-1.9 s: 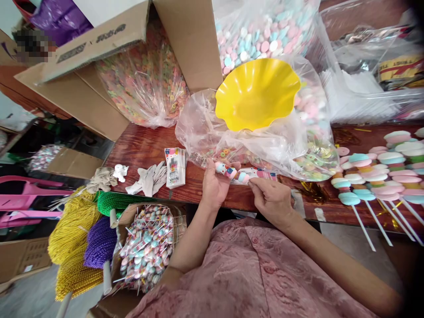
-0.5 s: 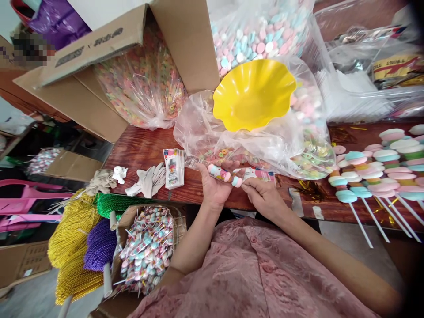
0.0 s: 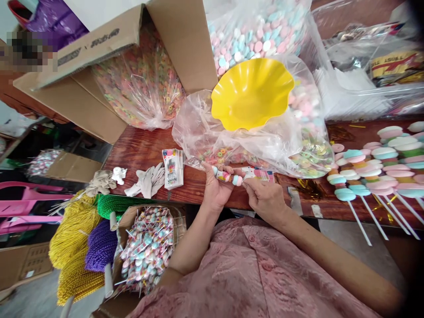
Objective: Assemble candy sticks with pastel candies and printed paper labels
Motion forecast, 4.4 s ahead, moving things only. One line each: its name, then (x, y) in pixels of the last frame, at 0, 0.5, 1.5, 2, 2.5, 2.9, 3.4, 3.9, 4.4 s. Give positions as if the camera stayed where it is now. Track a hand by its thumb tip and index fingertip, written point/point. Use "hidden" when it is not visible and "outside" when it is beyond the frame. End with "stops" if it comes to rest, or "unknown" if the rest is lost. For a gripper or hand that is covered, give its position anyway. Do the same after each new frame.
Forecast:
pastel candy skewer: (227, 177) (226, 178) (225, 173) (221, 180) (220, 176) (218, 179) stops
printed clear candy wrapper: (209, 170) (209, 169) (210, 165) (213, 175) (214, 173) (214, 176) (215, 176) (216, 177) (212, 177)
left hand: (203, 161)/(222, 172) (202, 163)/(223, 172) (214, 163)/(226, 167) (199, 160)/(208, 168) (208, 161)/(221, 175) (201, 160)/(214, 170) (199, 163)/(213, 170) (200, 162)/(215, 168) (192, 160)/(207, 169)
right hand: (247, 184)/(246, 190) (250, 188)/(247, 193) (245, 184)/(240, 186) (243, 192)/(237, 192) (238, 188)/(233, 192) (243, 189)/(242, 196) (245, 190)/(245, 197) (239, 191)/(243, 201) (237, 194)/(242, 204)

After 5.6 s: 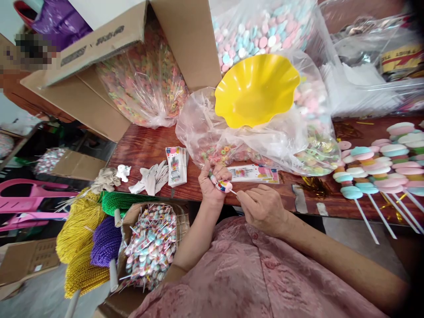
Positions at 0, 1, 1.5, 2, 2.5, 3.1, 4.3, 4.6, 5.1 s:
pastel candy skewer: (221, 184) (222, 171) (224, 173) (218, 177) (222, 189) (230, 175) (236, 211) (245, 197) (233, 224)
printed clear candy wrapper: (219, 183) (217, 170) (222, 172) (217, 176) (221, 188) (230, 175) (236, 211) (245, 197) (233, 224)
left hand: (207, 161)/(211, 174) (228, 163)/(237, 173) (235, 182)/(234, 194) (225, 190)/(227, 202) (236, 202)/(235, 216) (239, 167)/(236, 170) (256, 194)/(248, 203) (258, 199)/(251, 206) (260, 219)/(245, 225)
right hand: (243, 198)/(243, 205) (249, 185)/(249, 193) (251, 189)/(253, 198) (245, 196)/(246, 203) (246, 190)/(245, 195) (258, 165)/(256, 157) (248, 193)/(247, 187) (252, 184)/(255, 188) (259, 211)/(258, 213)

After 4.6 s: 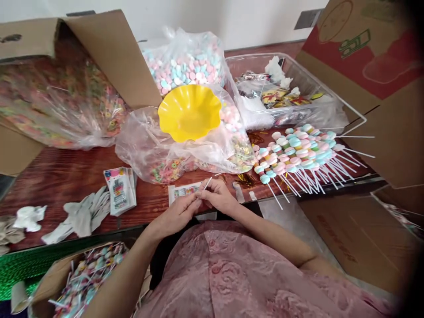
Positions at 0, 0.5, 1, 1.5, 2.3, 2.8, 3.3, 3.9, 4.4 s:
pastel candy skewer: (194, 204) (186, 234) (192, 211) (199, 208) (200, 201) (198, 201) (196, 201) (202, 202) (203, 204)
printed clear candy wrapper: (194, 204) (186, 234) (192, 211) (199, 208) (200, 201) (198, 201) (196, 201) (202, 202) (203, 204)
gold twist tie: hidden hidden (235, 178) (242, 175) (204, 185) (202, 186) (200, 185) (207, 183) (205, 188)
left hand: (204, 203)/(201, 211) (206, 220)/(197, 230) (203, 203)/(205, 212) (209, 192)/(209, 200) (207, 185)/(209, 193) (204, 192)/(207, 197) (201, 189)/(199, 201) (210, 186)/(208, 196) (209, 189)/(207, 201)
right hand: (196, 190)/(202, 193) (208, 214)/(208, 215) (229, 181)/(226, 181) (240, 171)/(245, 176) (213, 185)/(202, 189) (206, 183)/(201, 184) (207, 187)/(204, 191) (214, 186)/(208, 188) (209, 192)/(206, 190)

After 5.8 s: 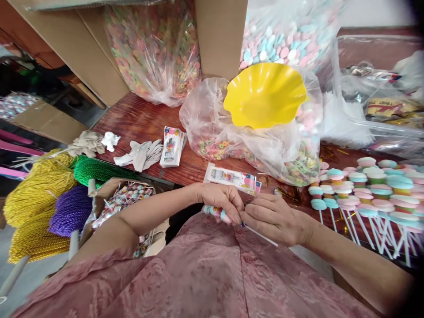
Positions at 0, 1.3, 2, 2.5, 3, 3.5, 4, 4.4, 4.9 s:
pastel candy skewer: (221, 214) (236, 186) (133, 231) hidden hidden hidden hidden hidden hidden
printed clear candy wrapper: (221, 214) (236, 186) (133, 231) hidden hidden hidden hidden hidden hidden
pastel candy skewer: hidden hidden hidden hidden hidden hidden (315, 184) (284, 181) (274, 180)
gold twist tie: (242, 221) (245, 162) hidden hidden hidden hidden hidden hidden hidden
left hand: (242, 228)/(237, 225) (247, 171)/(249, 150) (137, 226)/(140, 227) (236, 182)/(239, 183) (241, 177)/(241, 178) (234, 174)/(233, 180) (231, 175)/(229, 179) (228, 175)/(228, 178) (232, 175)/(225, 177)
right hand: (252, 224)/(242, 225) (247, 169)/(243, 173) (230, 207)/(228, 213) (346, 199)/(334, 197) (418, 232)/(413, 233) unknown

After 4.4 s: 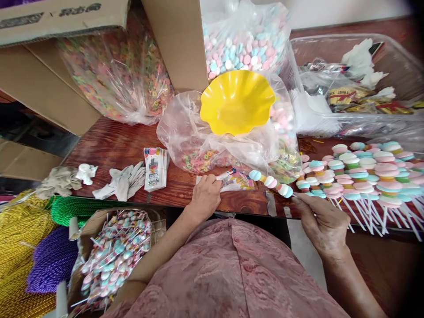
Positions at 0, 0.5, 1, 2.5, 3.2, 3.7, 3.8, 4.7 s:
pastel candy skewer: (272, 183) (263, 183) (255, 186) (240, 189) (233, 189) (234, 188) (236, 188) (233, 194)
printed clear candy wrapper: (229, 179) (229, 180) (228, 181) (224, 184) (226, 185) (229, 187) (232, 187) (230, 192)
left hand: (218, 186)/(219, 189) (222, 186)/(215, 189) (224, 186)/(214, 189) (223, 188)/(223, 184) (232, 189)/(227, 186) (241, 197)/(230, 188) (246, 205)/(234, 192) (241, 201)/(242, 197)
right hand: (295, 201)/(292, 197) (287, 200)/(282, 196) (281, 200)/(275, 197) (273, 200)/(264, 199) (262, 197)/(252, 196) (260, 192)/(251, 190) (257, 194)/(249, 191) (245, 194)/(238, 195)

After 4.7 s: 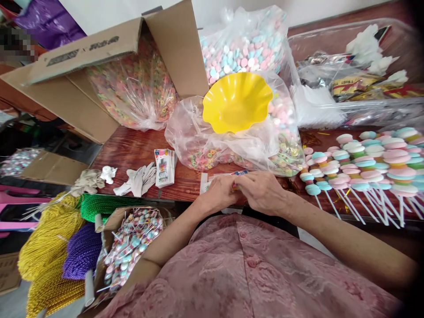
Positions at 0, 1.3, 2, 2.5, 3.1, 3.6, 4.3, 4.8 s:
pastel candy skewer: (234, 186) (233, 194) (219, 208) (215, 210) (224, 197) (228, 198) (231, 191) (233, 188)
printed clear candy wrapper: (234, 186) (233, 194) (219, 208) (215, 210) (224, 197) (228, 198) (231, 191) (233, 188)
gold twist tie: hidden hidden hidden hidden hidden hidden (237, 176) (246, 181)
left hand: (242, 193)/(244, 190) (237, 177)/(242, 179) (239, 196)/(234, 205) (234, 200)/(228, 208) (234, 191)/(231, 200) (240, 182)/(238, 188) (241, 180)/(243, 185) (244, 186)/(247, 191)
right hand: (244, 185)/(239, 186) (240, 175)/(236, 179) (241, 190)/(238, 193) (236, 203)/(226, 200) (279, 179)/(270, 183) (274, 176)/(274, 181) (244, 184)/(233, 174) (242, 189)/(244, 191)

